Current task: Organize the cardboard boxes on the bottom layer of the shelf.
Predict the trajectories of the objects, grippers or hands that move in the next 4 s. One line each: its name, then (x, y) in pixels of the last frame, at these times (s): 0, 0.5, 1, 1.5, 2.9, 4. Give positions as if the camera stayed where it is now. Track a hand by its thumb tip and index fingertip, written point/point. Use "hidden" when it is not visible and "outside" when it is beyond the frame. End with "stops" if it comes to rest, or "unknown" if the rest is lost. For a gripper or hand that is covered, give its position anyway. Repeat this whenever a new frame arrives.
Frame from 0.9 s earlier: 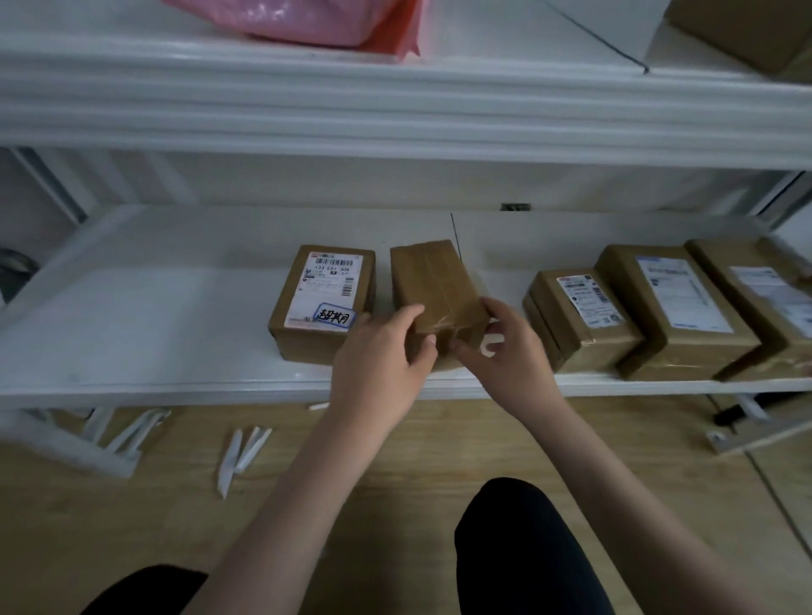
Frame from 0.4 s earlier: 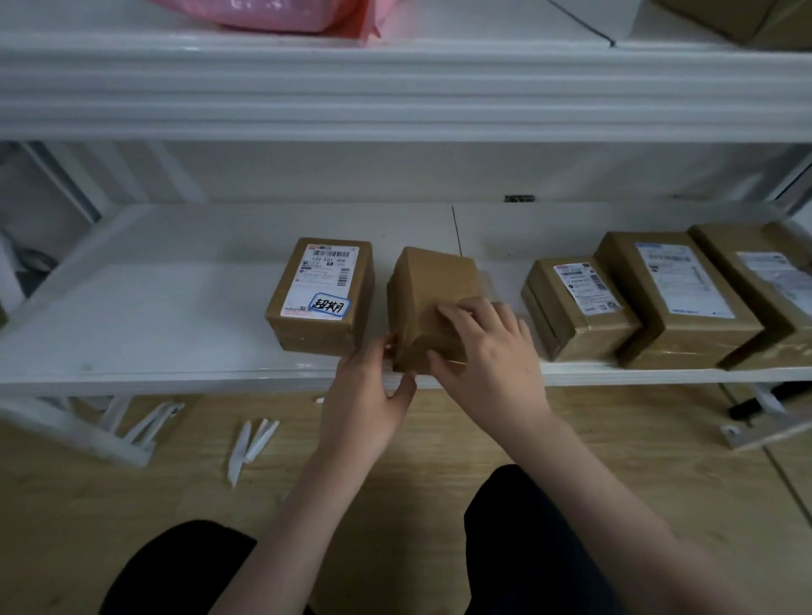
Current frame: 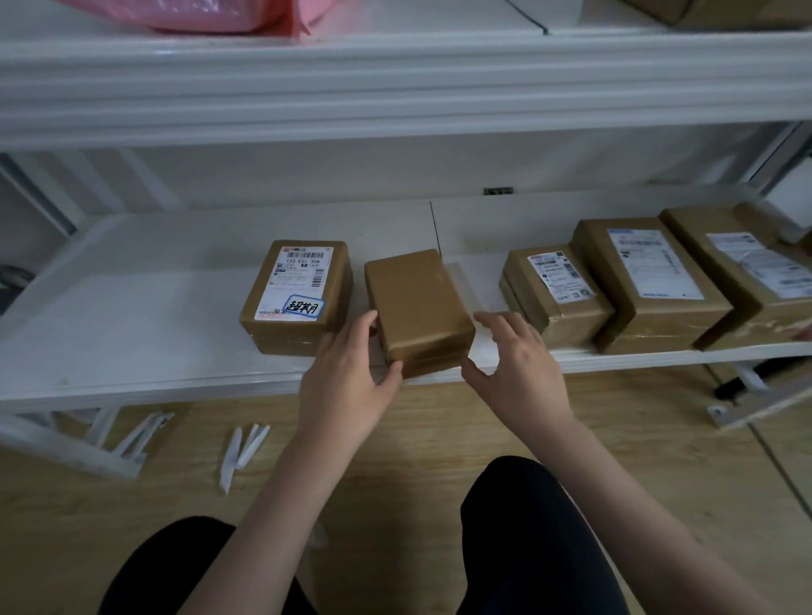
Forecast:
cardboard box with white and blue shipping label: (419, 311) (405, 310) (414, 316) (423, 307) (480, 311) (497, 296)
left hand: (400, 359)/(374, 308) (384, 363)/(363, 319) (399, 377)/(383, 346) (413, 361)/(388, 330) (461, 366)/(440, 326) (234, 338)/(203, 302)
right hand: (462, 361)/(476, 318) (445, 380)/(455, 369) (447, 383)/(456, 343) (437, 364)/(452, 315) (486, 372)/(506, 322) (303, 369)/(326, 305)

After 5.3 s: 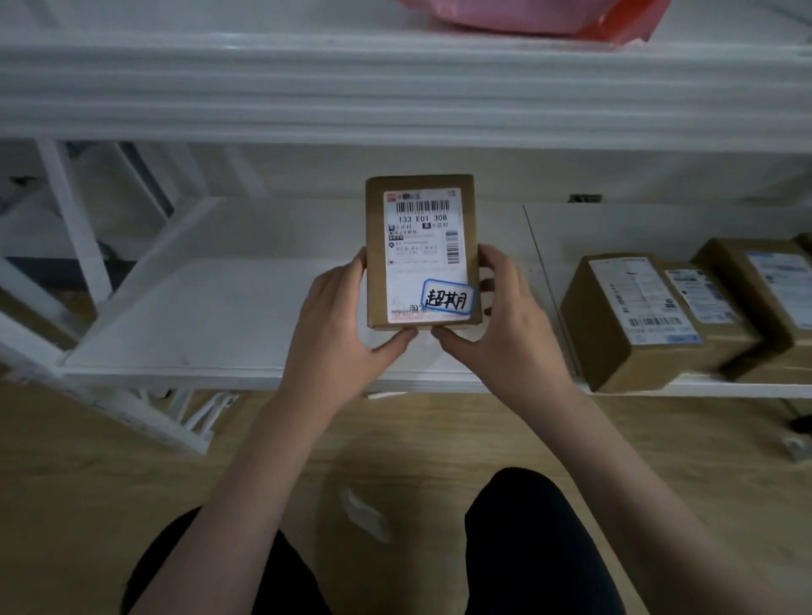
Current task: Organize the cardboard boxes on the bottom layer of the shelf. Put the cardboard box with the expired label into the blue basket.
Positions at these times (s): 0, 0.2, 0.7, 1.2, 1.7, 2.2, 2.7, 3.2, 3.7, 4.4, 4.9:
cardboard box with blue-outlined expired label: (422, 251) (453, 245) outside outside hidden hidden hidden hidden hidden hidden outside
left hand: (413, 334)/(368, 253) (440, 324)/(398, 239) (807, 449)/(779, 299) outside unknown
right hand: (435, 329)/(477, 251) (462, 324)/(510, 242) outside unknown

